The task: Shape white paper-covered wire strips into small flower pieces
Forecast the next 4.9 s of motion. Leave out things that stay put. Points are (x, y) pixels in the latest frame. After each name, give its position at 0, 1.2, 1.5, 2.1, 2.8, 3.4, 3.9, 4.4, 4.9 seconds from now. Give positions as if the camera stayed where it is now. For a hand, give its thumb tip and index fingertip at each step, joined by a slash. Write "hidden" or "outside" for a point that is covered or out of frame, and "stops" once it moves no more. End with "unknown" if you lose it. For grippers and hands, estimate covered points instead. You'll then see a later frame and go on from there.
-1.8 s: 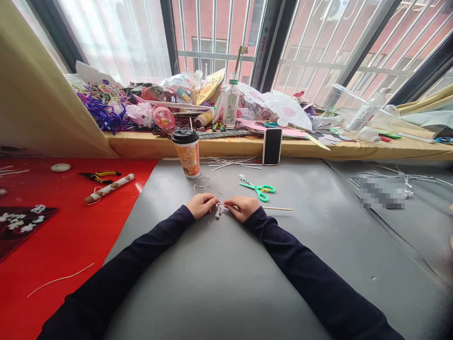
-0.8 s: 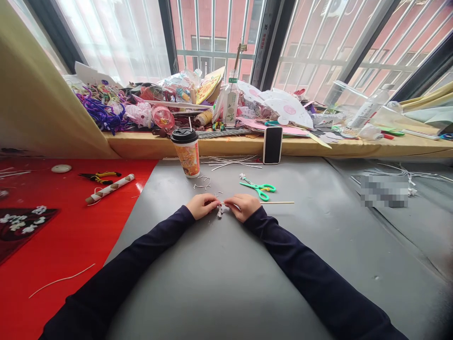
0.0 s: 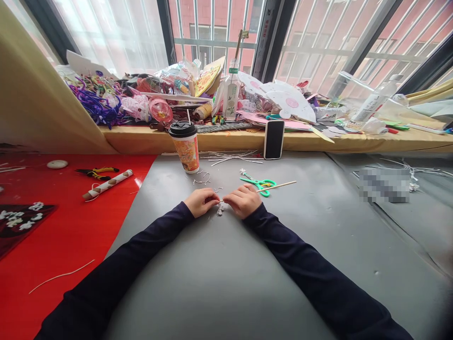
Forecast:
small white wire flower piece: (222, 207) (220, 199) (221, 202) (218, 198) (220, 197) (220, 199) (217, 201) (216, 208) (216, 207)
thin wooden stick: (263, 190) (260, 196) (256, 195) (262, 203) stops
left hand: (218, 202)/(220, 203) (218, 196)/(222, 195) (219, 199)/(220, 199) (219, 195)/(218, 191) (219, 196)/(221, 192) (219, 194)/(223, 193) (219, 192)/(221, 195) (218, 200)/(219, 204) (218, 202)/(219, 204)
right hand: (227, 200)/(224, 201) (227, 197)/(226, 195) (227, 199)/(225, 198) (228, 197)/(226, 194) (229, 195)/(226, 191) (230, 197)/(226, 194) (229, 198)/(225, 194) (226, 203)/(222, 201) (226, 203)/(222, 201)

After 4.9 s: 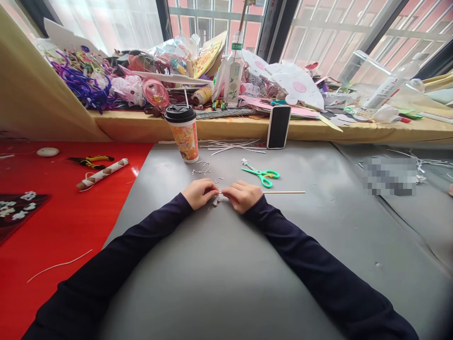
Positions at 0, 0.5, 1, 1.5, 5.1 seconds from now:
thin wooden stick: (265, 193) (264, 193) (274, 189) (264, 199) (247, 189)
left hand: (218, 193)/(219, 195) (216, 194)/(219, 195) (210, 180)/(214, 177) (214, 187)/(218, 184) (201, 181)/(205, 178)
right hand: (226, 194)/(222, 192) (225, 194)/(222, 193) (231, 187)/(228, 184) (229, 191)/(219, 186) unknown

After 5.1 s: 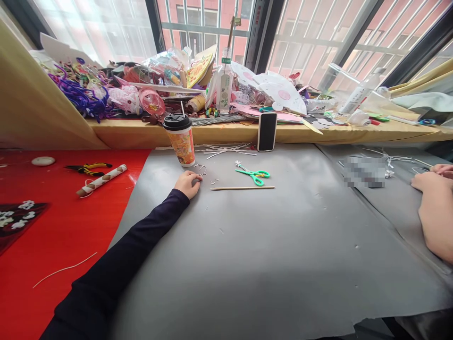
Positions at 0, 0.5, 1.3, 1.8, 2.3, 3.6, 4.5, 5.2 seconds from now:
long white paper-covered wire strip: hidden hidden hidden (234, 152) (227, 151) (232, 168) (221, 181) (211, 183)
left hand: (198, 183)/(202, 180) (198, 183)/(202, 180) (198, 182)/(203, 177) (198, 182)/(203, 175) (202, 183)/(201, 167) (205, 182)/(204, 183) (200, 174)/(199, 180) (211, 179)/(219, 174)

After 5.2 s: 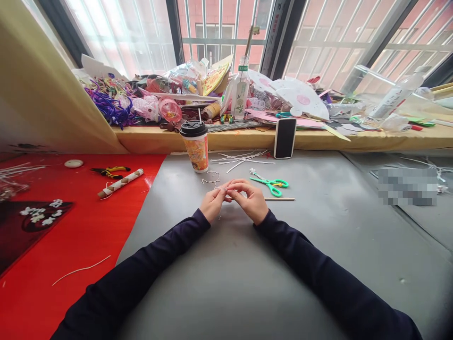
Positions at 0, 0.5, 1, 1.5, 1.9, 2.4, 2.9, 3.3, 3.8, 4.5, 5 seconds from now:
long white paper-covered wire strip: (226, 192) (229, 189) (232, 193) (233, 194) (233, 194) (230, 189) (230, 184) (233, 184) (239, 190) (242, 194) (249, 187)
left hand: (227, 187)/(234, 182) (226, 188)/(229, 186) (228, 190)/(235, 187) (231, 194)/(234, 189) (231, 194)/(234, 191) (216, 183)/(219, 181) (214, 180)/(215, 178) (217, 182)/(215, 184) (218, 184)/(222, 176) (235, 198)/(237, 208) (232, 196)/(234, 202)
right hand: (230, 192)/(228, 191) (234, 194)/(233, 195) (237, 195)/(235, 196) (236, 194)/(235, 195) (235, 195)/(236, 197) (239, 196)/(240, 195) (248, 187)/(248, 189) (255, 184)/(257, 185) (256, 186)/(255, 188) (255, 185)/(253, 190) (269, 177)/(267, 181)

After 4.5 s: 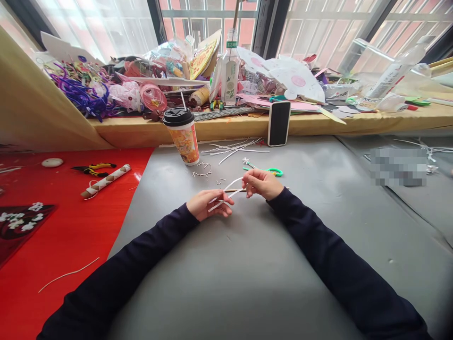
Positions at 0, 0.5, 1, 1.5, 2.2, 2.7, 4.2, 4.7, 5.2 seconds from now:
long white paper-covered wire strip: (233, 186) (239, 179) (237, 181) (239, 182) (239, 182) (235, 184) (229, 188) (221, 187) (214, 179)
left hand: (225, 192)/(227, 202) (222, 189)/(224, 196) (221, 185)/(217, 191) (223, 190)/(219, 193) (223, 192)/(221, 191) (219, 188)/(220, 186) (208, 183)/(212, 184) (201, 175)/(197, 171) (215, 182)/(219, 180)
right hand: (245, 177)/(245, 181) (261, 166)/(258, 172) (259, 171)/(258, 175) (257, 172)/(257, 175) (256, 172)/(256, 174) (252, 177)/(254, 178) (251, 197)/(244, 188) (244, 202)/(234, 194) (233, 197)/(224, 192)

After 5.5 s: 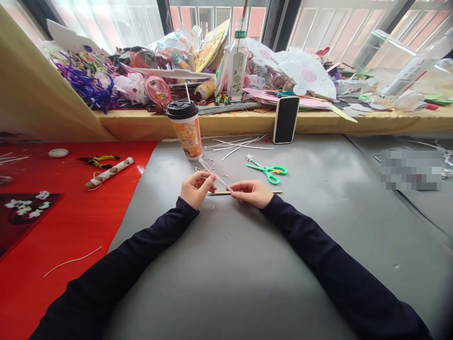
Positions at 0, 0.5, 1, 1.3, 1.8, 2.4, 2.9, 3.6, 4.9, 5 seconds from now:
left hand: (216, 177)/(214, 179) (211, 176)/(208, 176) (207, 170)/(207, 172) (204, 169)/(205, 173) (203, 168)/(207, 169) (203, 168)/(200, 162) (199, 166)/(198, 162) (197, 164)/(194, 156) (193, 162)/(199, 165) (194, 162)/(199, 163)
right hand: (232, 195)/(226, 190) (231, 195)/(227, 190) (232, 194)/(228, 190) (231, 195)/(228, 191) (232, 196)/(228, 192) (232, 194)/(229, 190) (232, 191)/(230, 194) (230, 195)/(233, 197) stops

